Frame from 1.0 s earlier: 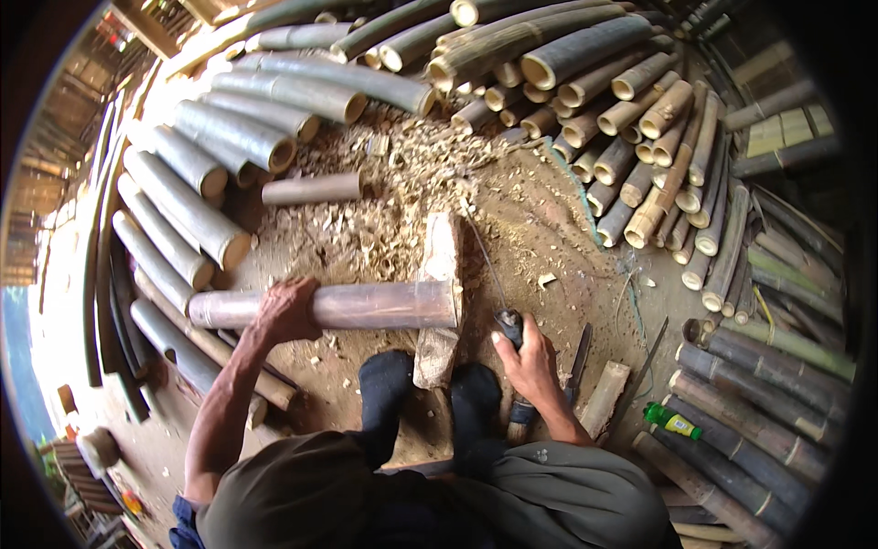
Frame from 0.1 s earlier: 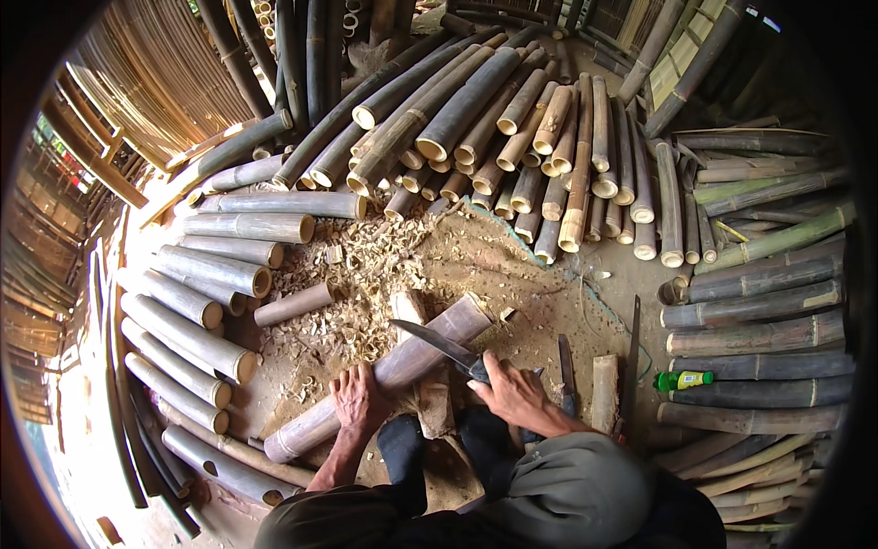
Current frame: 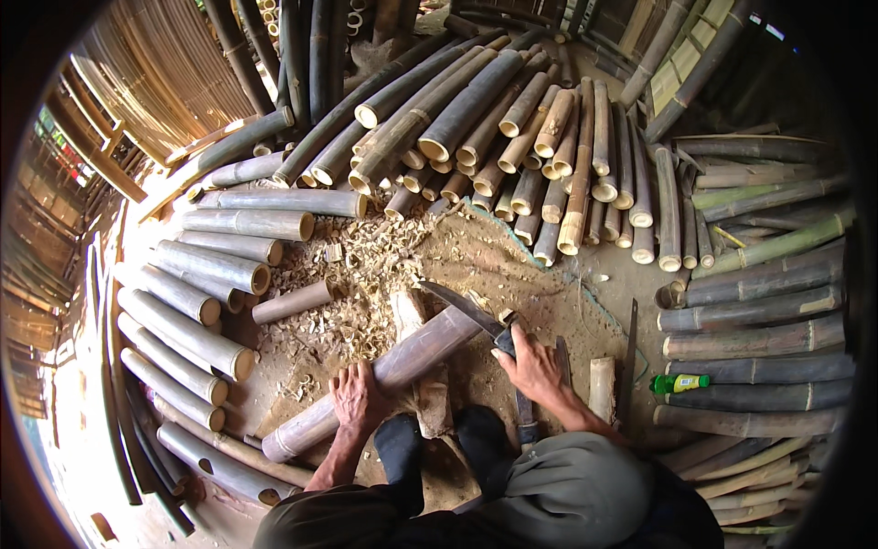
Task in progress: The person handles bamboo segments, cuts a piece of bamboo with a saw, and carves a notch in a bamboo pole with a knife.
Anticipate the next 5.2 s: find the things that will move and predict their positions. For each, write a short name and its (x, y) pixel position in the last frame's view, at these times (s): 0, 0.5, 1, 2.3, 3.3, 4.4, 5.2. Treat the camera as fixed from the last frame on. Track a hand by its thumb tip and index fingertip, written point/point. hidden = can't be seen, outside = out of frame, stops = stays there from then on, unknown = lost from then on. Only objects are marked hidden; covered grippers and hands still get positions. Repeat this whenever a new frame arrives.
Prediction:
thick purplish-brown bamboo segment: (376, 383) (373, 380) (381, 378) (372, 374) (357, 318) (380, 335) (335, 281)
long knife with dark wrapped handle: (473, 314) (461, 327) (506, 290) (513, 303) stops
small brownish cup: (669, 296) (669, 296) (669, 296) (667, 296) outside hidden hidden
left hand: (389, 389)/(367, 373) (396, 387)/(364, 373) (388, 389)/(359, 374) (371, 398)/(351, 371) (365, 364)/(345, 330) (365, 390)/(344, 349) (319, 261)/(335, 256)
right hand: (484, 358)/(502, 344) (492, 360)/(507, 344) (505, 315)/(523, 307) (664, 301)/(679, 279) outside (645, 475)/(661, 459) (432, 398)/(453, 347)

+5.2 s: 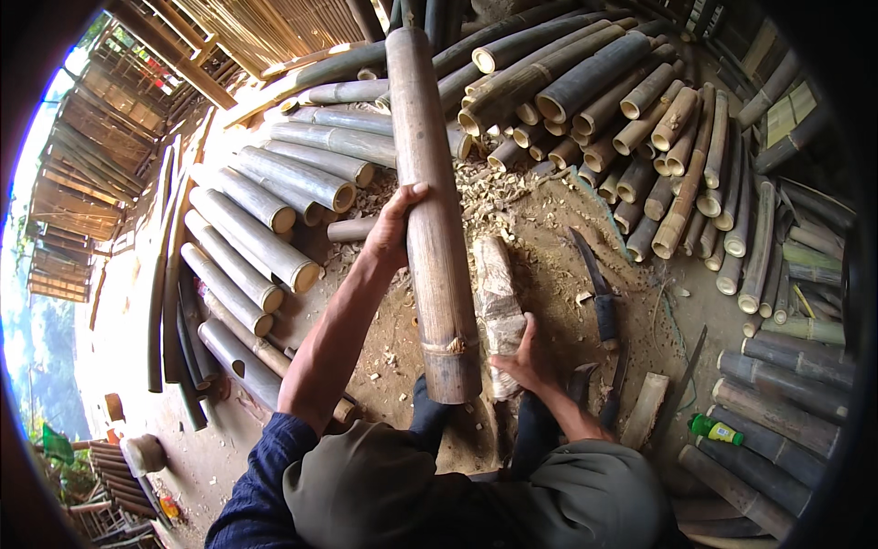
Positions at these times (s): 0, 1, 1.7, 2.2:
thick purplish-brown bamboo segment: (431, 213) (492, 297) (485, 307) (481, 319)
pale wooden support block: (499, 314) (477, 271) stops
left hand: (421, 187)/(438, 188) (448, 317)/(425, 281) (432, 307)/(407, 266) (368, 419)/(382, 419)
right hand: (491, 359)/(528, 314) (490, 349)/(523, 329) (499, 381)/(527, 352) (662, 342)/(663, 336)

